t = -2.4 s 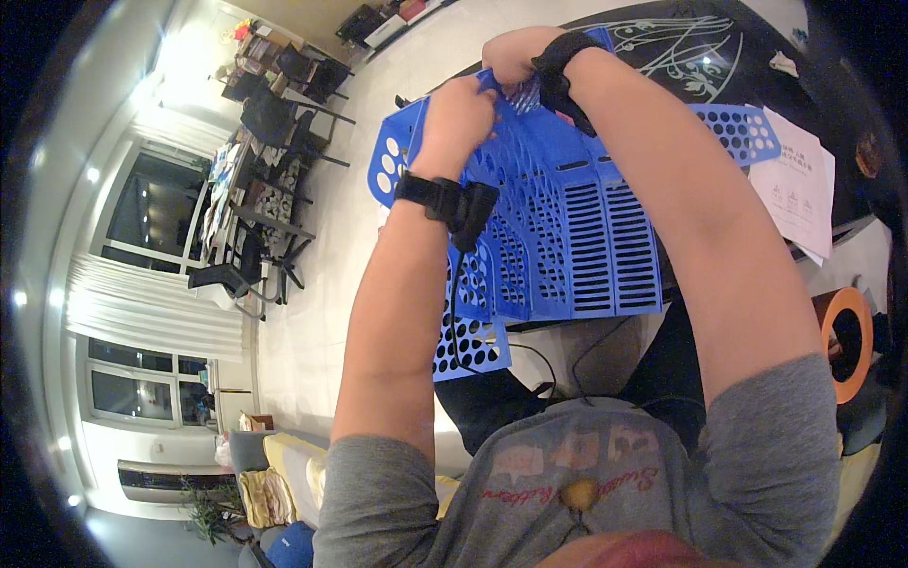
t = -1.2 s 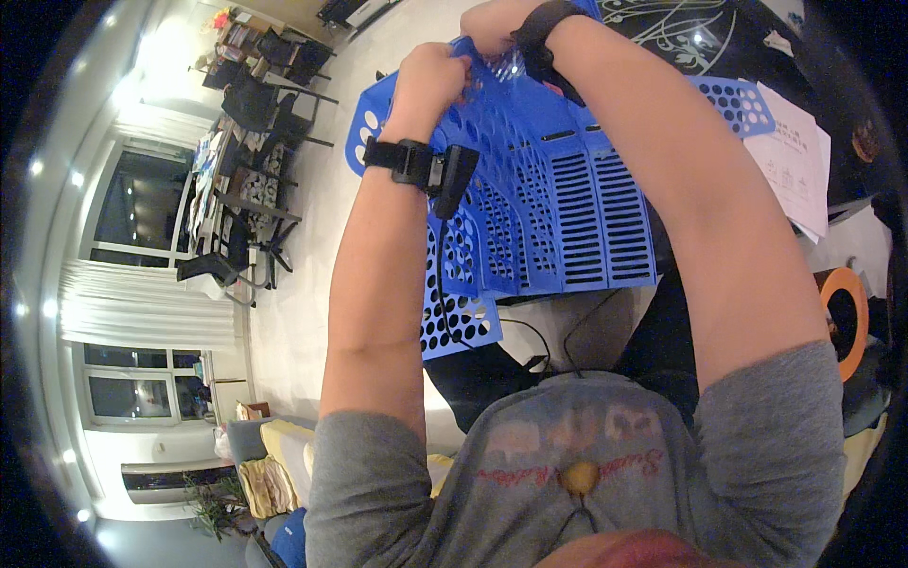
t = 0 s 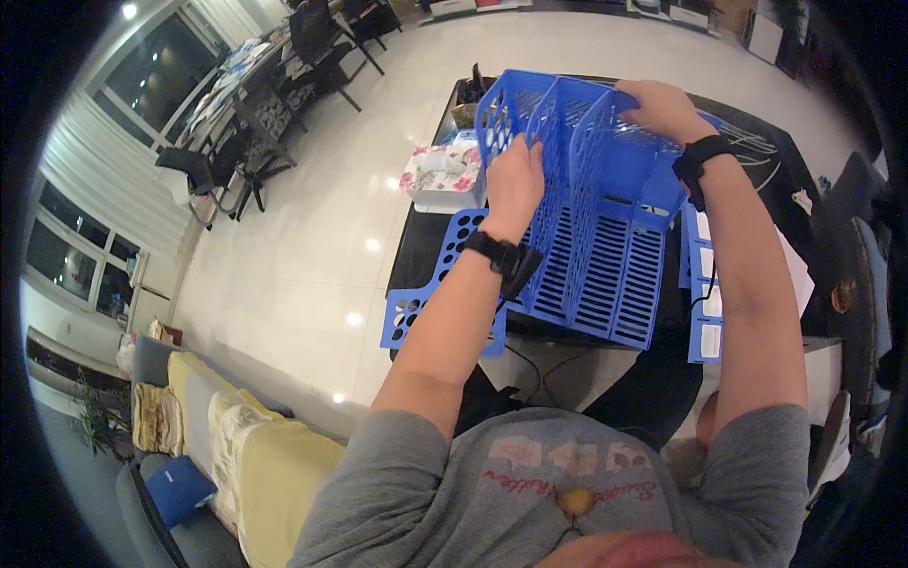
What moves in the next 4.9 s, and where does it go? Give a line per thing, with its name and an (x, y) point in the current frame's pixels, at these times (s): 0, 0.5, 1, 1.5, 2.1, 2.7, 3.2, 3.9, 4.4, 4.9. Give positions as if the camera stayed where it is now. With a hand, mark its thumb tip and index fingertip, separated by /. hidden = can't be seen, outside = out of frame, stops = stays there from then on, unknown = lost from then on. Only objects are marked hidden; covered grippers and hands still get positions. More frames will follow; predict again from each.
blue plastic file rack: (589, 206) (602, 215) (642, 226) (583, 269) (611, 248) (604, 233) (595, 229) (595, 224) (584, 219) (596, 220)
blue perforated divider panel: (585, 199) (592, 200) (651, 188) (605, 231) (645, 224) (635, 228) (621, 212) (628, 207) (619, 206) (625, 212)
left hand: (537, 146)/(529, 142) (541, 92)/(540, 95) (510, 204)/(492, 156) (445, 281)/(477, 229) (513, 218)/(514, 198) (583, 255)/(575, 228) (614, 292)/(598, 250) (613, 296)/(595, 249) (609, 270)/(596, 226) (533, 138)/(511, 104)
right hand: (626, 117)/(617, 93) (655, 103)/(649, 83) (772, 154)/(763, 144) (694, 294)/(692, 286) (683, 326)/(683, 316) (681, 305)/(687, 298) (645, 303)/(646, 297) (653, 306)/(654, 298) (654, 176)/(661, 139) (606, 138)/(623, 139)

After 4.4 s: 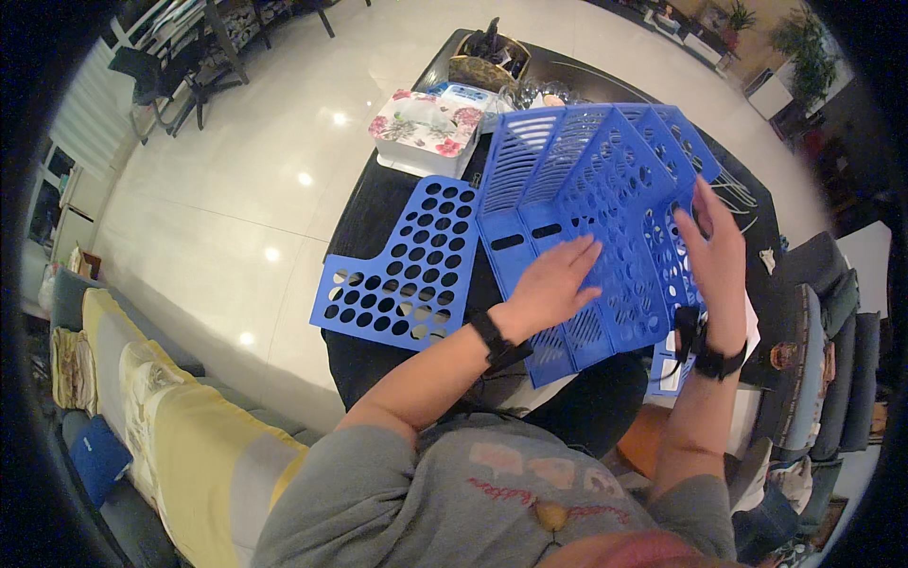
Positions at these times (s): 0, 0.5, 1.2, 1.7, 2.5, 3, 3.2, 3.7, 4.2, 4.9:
blue plastic file rack: (582, 227) (593, 232) (592, 237) (590, 254) (603, 253) (599, 255) (599, 258) (598, 282) (589, 273) (590, 247)
blue perforated divider panel: (624, 227) (625, 233) (637, 244) (633, 258) (636, 259) (633, 262) (634, 263) (643, 279) (623, 282) (623, 251)
left hand: (594, 289)/(592, 239) (574, 129)/(560, 80) (596, 127)/(598, 122) (606, 139)/(616, 133) (621, 138)/(620, 130) (618, 138)/(621, 133) (621, 139)/(620, 129) (626, 215)/(629, 200) (565, 370)/(582, 323) (577, 354)/(578, 289)
right hand: (678, 215)/(696, 181) (635, 152)/(650, 160) (634, 146)/(645, 162) (644, 154)/(657, 166) (638, 156)/(647, 160) (641, 153)/(648, 160) (642, 154)/(648, 165) (645, 155)/(648, 151) (650, 365)/(659, 349) (615, 344)/(613, 337)

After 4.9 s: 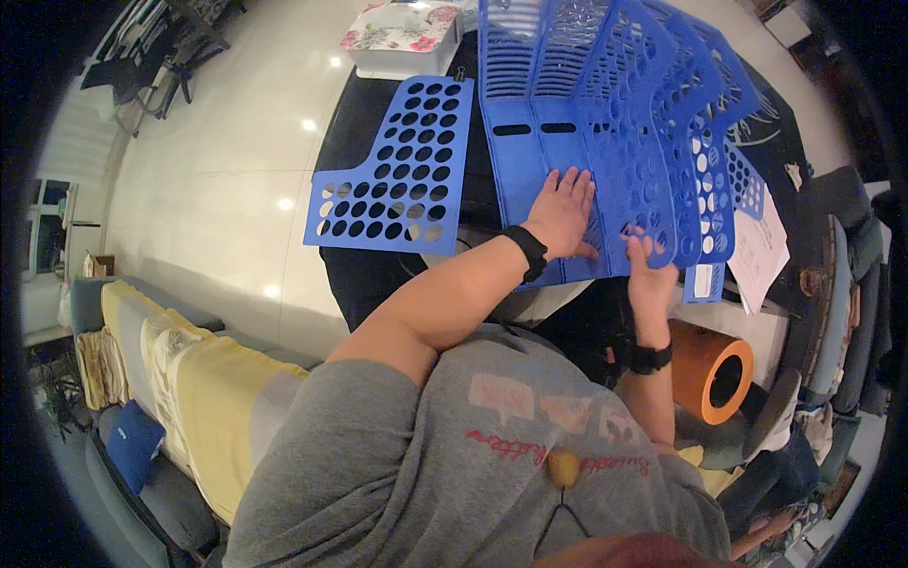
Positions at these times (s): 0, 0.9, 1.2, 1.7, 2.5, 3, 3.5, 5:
blue plastic file rack: (596, 135) (612, 137) (606, 132) (604, 132) (599, 136) (595, 149) (601, 157) (595, 162)
blue perforated divider panel: (631, 135) (640, 132) (627, 129) (644, 136) (636, 134) (637, 154) (653, 147) (639, 154)
left hand: (592, 254)/(587, 182) (606, 126)/(617, 82) (621, 13)/outside (619, 2)/(611, 1) outside outside (606, 5)/(601, 2) (582, 171)/(578, 130)
right hand: (632, 240)/(630, 233) (629, 243)/(629, 234) (623, 246)/(623, 238) (671, 84)/(694, 60) (628, 39)/(642, 47) (657, 74)/(666, 78) (680, 142)/(683, 130) (644, 187)/(641, 179)

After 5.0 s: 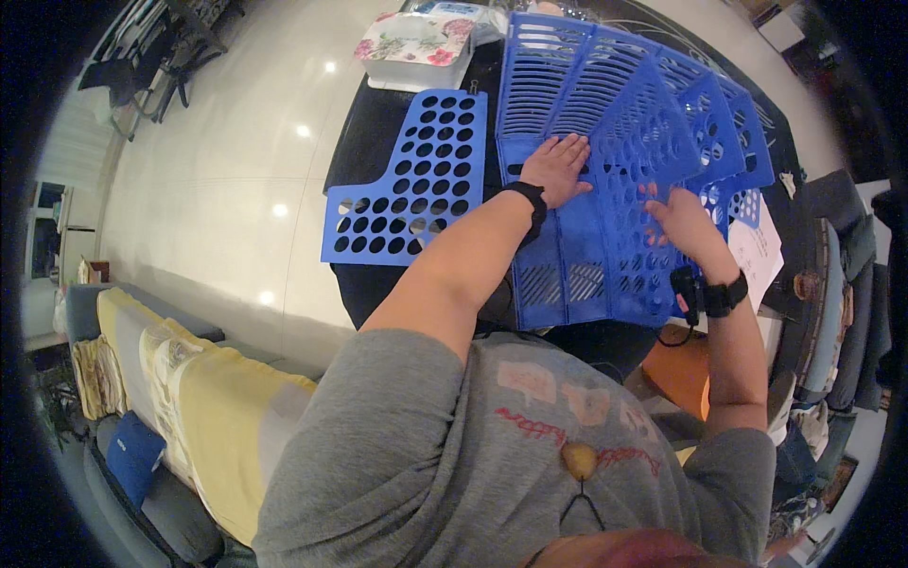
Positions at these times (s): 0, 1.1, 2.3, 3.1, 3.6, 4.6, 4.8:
blue plastic file rack: (603, 177) (619, 173) (654, 168) (686, 241) (695, 235) (617, 178) (598, 156)
blue perforated divider panel: (645, 170) (648, 177) (701, 147) (697, 184) (688, 177) (677, 155) (677, 155)
left hand: (589, 185)/(585, 145) (590, 186)/(585, 148) (634, 188)/(617, 159) (606, 191)/(605, 151) (628, 196)/(639, 145) (562, 252)/(585, 217) (538, 288)/(571, 243)
right hand: (650, 203)/(647, 195) (627, 302)/(640, 273) (748, 185)/(739, 169) (786, 152)/(774, 108) (774, 331)/(804, 291) (613, 290)/(638, 273) (604, 293)/(622, 277)

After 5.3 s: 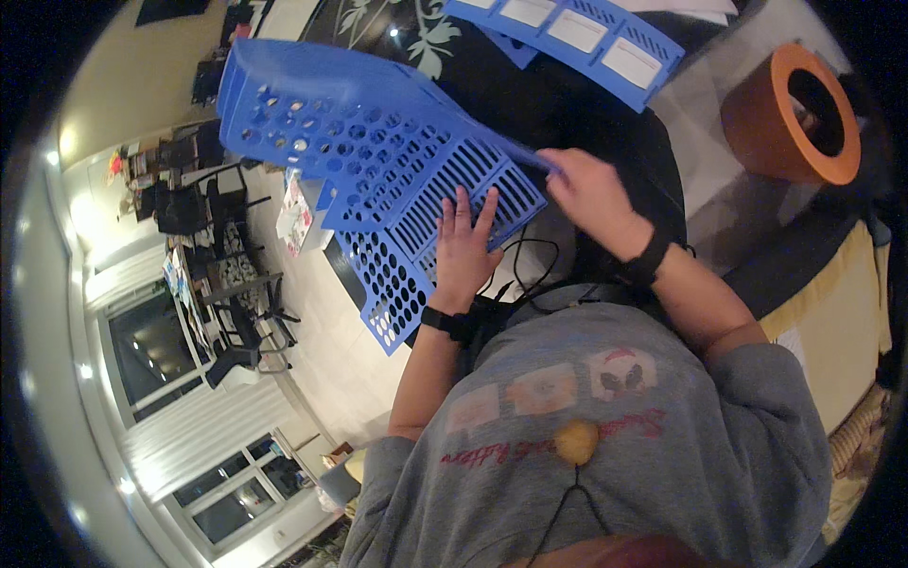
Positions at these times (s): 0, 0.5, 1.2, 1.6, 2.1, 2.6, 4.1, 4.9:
blue plastic file rack: (404, 142) (446, 117) (419, 100) (434, 76) (396, 131) (395, 168) (442, 171) (430, 156)
blue perforated divider panel: (340, 149) (340, 149) (340, 149) (340, 149) (340, 149) hidden (345, 142) (386, 116)
left hand: (495, 248)/(493, 192) (509, 238)/(502, 183) (516, 169)/(483, 131) (517, 187)/(490, 143) (476, 205)/(465, 169) (461, 240)/(433, 207) (358, 147)/(320, 128) (392, 171)/(381, 156)
right hand: (551, 182)/(539, 159) (574, 123)/(585, 117) (552, 135)/(559, 129) (584, 69)/(598, 65) (550, 230)/(540, 190) (527, 242)/(519, 224) (296, 6)/outside outside

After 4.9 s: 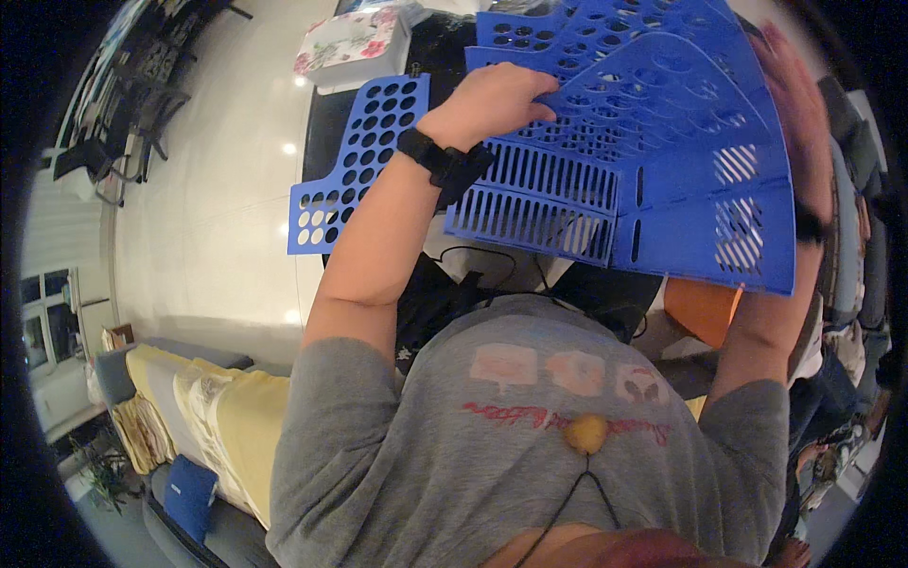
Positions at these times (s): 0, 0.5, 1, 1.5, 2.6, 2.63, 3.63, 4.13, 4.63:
blue plastic file rack: (631, 156) (633, 148) (636, 151) (650, 129) hidden hidden (648, 132) stops
blue perforated divider panel: (645, 106) (628, 106) (635, 108) (646, 107) (505, 119) (501, 118) (495, 96) (533, 89) (612, 98)
left hand: (541, 112)/(541, 92) (496, 122)/(501, 111) (495, 133)/(495, 123) (526, 167)/(519, 158) (419, 236)/(422, 220) (416, 236)/(419, 221) (417, 206)/(422, 197) (467, 196)/(469, 184) (540, 159)/(533, 150)
right hand: (786, 72)/(776, 35) (553, 262)/(543, 199) (550, 246)/(540, 181) (584, 186)/(596, 151) unknown

